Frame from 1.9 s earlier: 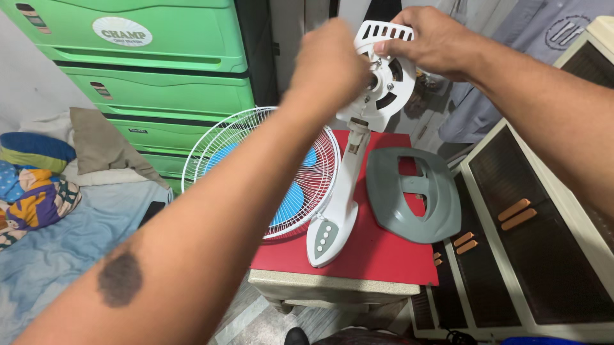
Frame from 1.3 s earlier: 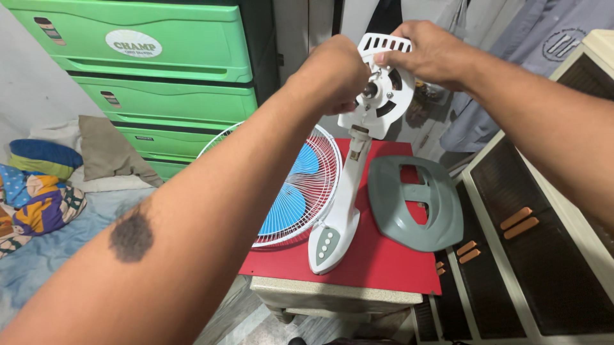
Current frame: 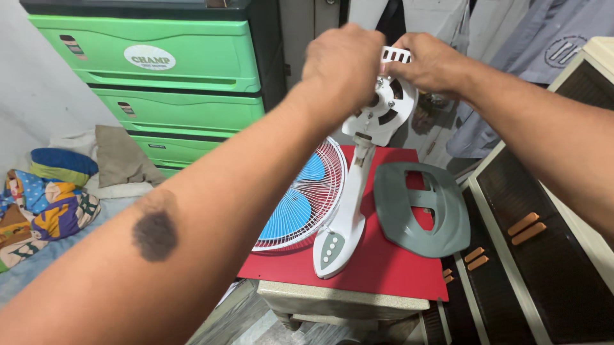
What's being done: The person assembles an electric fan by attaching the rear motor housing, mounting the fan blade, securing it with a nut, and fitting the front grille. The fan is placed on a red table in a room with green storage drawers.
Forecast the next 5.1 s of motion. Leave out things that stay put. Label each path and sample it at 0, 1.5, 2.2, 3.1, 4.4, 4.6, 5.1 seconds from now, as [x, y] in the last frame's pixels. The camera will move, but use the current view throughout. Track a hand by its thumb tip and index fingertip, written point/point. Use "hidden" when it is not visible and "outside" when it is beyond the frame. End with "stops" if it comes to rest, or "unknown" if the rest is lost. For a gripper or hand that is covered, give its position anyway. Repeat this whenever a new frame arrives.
white fan stand with motor housing: [363, 156] [360, 158] [352, 184] [349, 191] [376, 70] [377, 72] [349, 198]
left hand: [369, 83]/[365, 59] [367, 84]/[392, 74] [374, 104]/[366, 94] [375, 104]/[364, 103] [380, 112]/[388, 101] [372, 120]/[376, 103] [370, 121]/[374, 115]
right hand: [381, 72]/[393, 63] [382, 71]/[395, 62] [373, 66]/[386, 57] [374, 63]/[388, 52] [371, 66]/[388, 56] stops

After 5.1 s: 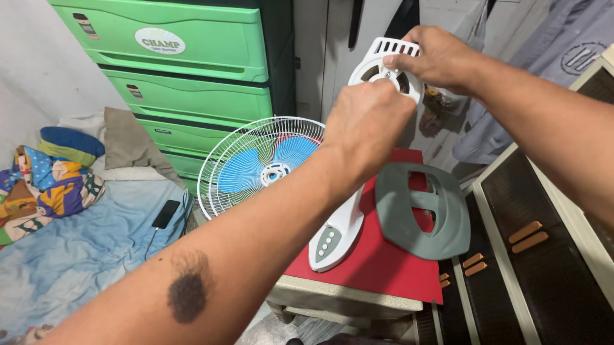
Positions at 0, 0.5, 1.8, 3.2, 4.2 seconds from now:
white fan stand with motor housing: [353, 196] [356, 190] [349, 210] [353, 189] [357, 160]
left hand: [379, 119]/[384, 114] [384, 110]/[386, 104] [379, 115]/[384, 108] [376, 111]/[383, 88] [377, 108]/[374, 110]

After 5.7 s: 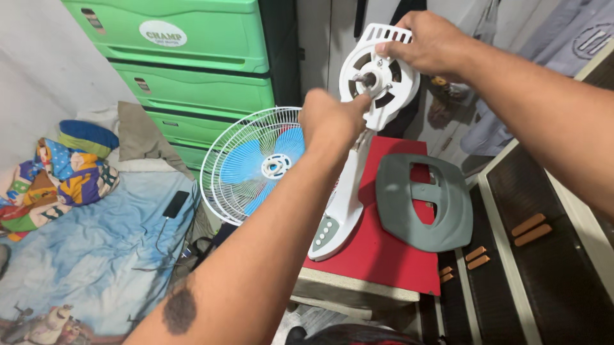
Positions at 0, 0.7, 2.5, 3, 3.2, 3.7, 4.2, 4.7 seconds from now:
white fan stand with motor housing: [361, 149] [349, 197] hidden hidden hidden [364, 134] [358, 173] [385, 76]
white wire fan grille: [275, 166] [275, 166] [281, 150] stops
blue fan blade in wire guard: [275, 168] [275, 168] [279, 151] [280, 153] [281, 153] [286, 150] stops
left hand: [368, 102]/[347, 118] [393, 87]/[396, 72] [238, 201]/[234, 198] [237, 197]/[235, 200] [234, 187]/[235, 198] [351, 109]/[343, 137] [378, 92]/[374, 116] [405, 103]/[396, 103]
right hand: [379, 51]/[398, 41] [393, 50]/[404, 37] unknown

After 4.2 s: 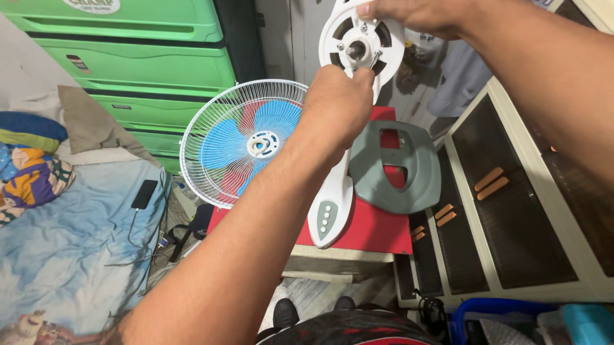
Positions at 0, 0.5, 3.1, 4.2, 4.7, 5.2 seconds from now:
white fan stand with motor housing: [345, 158] [365, 53] hidden [357, 117] [349, 118] [361, 110]
white wire fan grille: [262, 145] [262, 145] [262, 145] [262, 145] [266, 132] [267, 132]
blue fan blade in wire guard: [262, 147] [262, 147] [262, 147] [262, 147] [265, 134] [265, 134]
red-handled screwdriver: hidden hidden [261, 208] [286, 210] stops
left hand: [365, 74]/[360, 100] [395, 85]/[385, 86] [270, 196]/[263, 194] [291, 132]/[274, 124] [231, 191]/[231, 186] [230, 182]/[231, 180]

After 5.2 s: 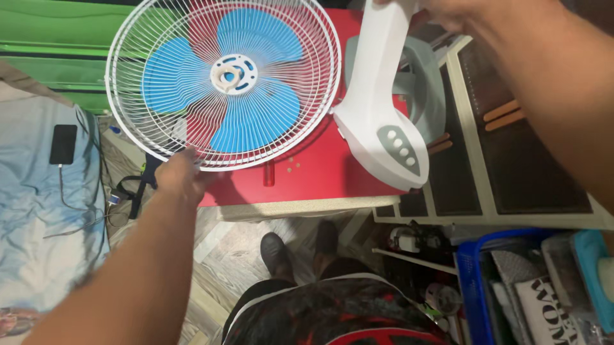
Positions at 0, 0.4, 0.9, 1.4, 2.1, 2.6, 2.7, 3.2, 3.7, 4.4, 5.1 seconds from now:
white fan stand with motor housing: [384, 34] [412, 6] outside outside outside outside outside outside outside outside outside
gray-green fan base: [408, 88] [408, 88] [408, 88] [408, 88] [408, 88] [408, 88] [413, 104] [415, 106] [398, 110] [388, 113] [359, 108]
white wire fan grille: [233, 74] [227, 64] [216, 64] [227, 68] [248, 63] [245, 54] [245, 54] [248, 50] [243, 49] [253, 43] [240, 37]
blue fan blade in wire guard: [231, 77] [227, 68] [216, 68] [226, 75] [247, 70] [245, 62] [245, 61] [248, 57] [243, 57] [252, 50] [240, 44]
left hand: [194, 151]/[194, 146] [188, 152]/[184, 143] [174, 163]/[174, 154] [194, 176]/[188, 164] [214, 171]/[209, 162] [215, 165]/[215, 158] [217, 165]/[216, 157] [220, 163]/[217, 154] [218, 161]/[216, 154] [218, 155]/[212, 145] [210, 153]/[205, 145]
right hand: [379, 2]/[379, 4] [388, 22]/outside outside outside outside outside outside outside [435, 8]/outside [422, 13]/outside outside

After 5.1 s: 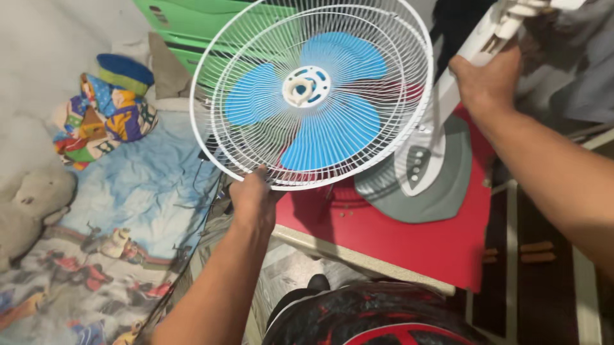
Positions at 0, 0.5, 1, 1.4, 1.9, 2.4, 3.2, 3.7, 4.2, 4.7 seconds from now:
white fan stand with motor housing: [470, 58] [462, 58] [460, 70] [461, 80] [470, 61] [454, 65] stops
white wire fan grille: [306, 87] [308, 88] [309, 92] [311, 97] [310, 96] [310, 118] [313, 115] [311, 120] [306, 115] [293, 91]
blue fan blade in wire guard: [306, 92] [304, 93] [303, 91] [303, 94] [301, 98] [303, 127] [313, 123] [308, 129] [293, 136] [293, 136]
left hand: [262, 168]/[264, 161] [263, 169]/[264, 161] [261, 165]/[261, 157] [262, 164]/[260, 156] [257, 166]/[256, 154] [261, 179]/[260, 165] [272, 170]/[269, 177] [248, 177]/[244, 186] [240, 161]/[240, 164] [269, 111]/[240, 96]
right hand: [455, 62]/[483, 36] [443, 72]/[465, 60] [402, 171]/[448, 158] [402, 170]/[436, 167] [418, 162]/[442, 170] [424, 160]/[425, 160] [479, 172]/[474, 171] [411, 176]/[414, 173] [376, 142]/[370, 163] [357, 159]/[356, 142]

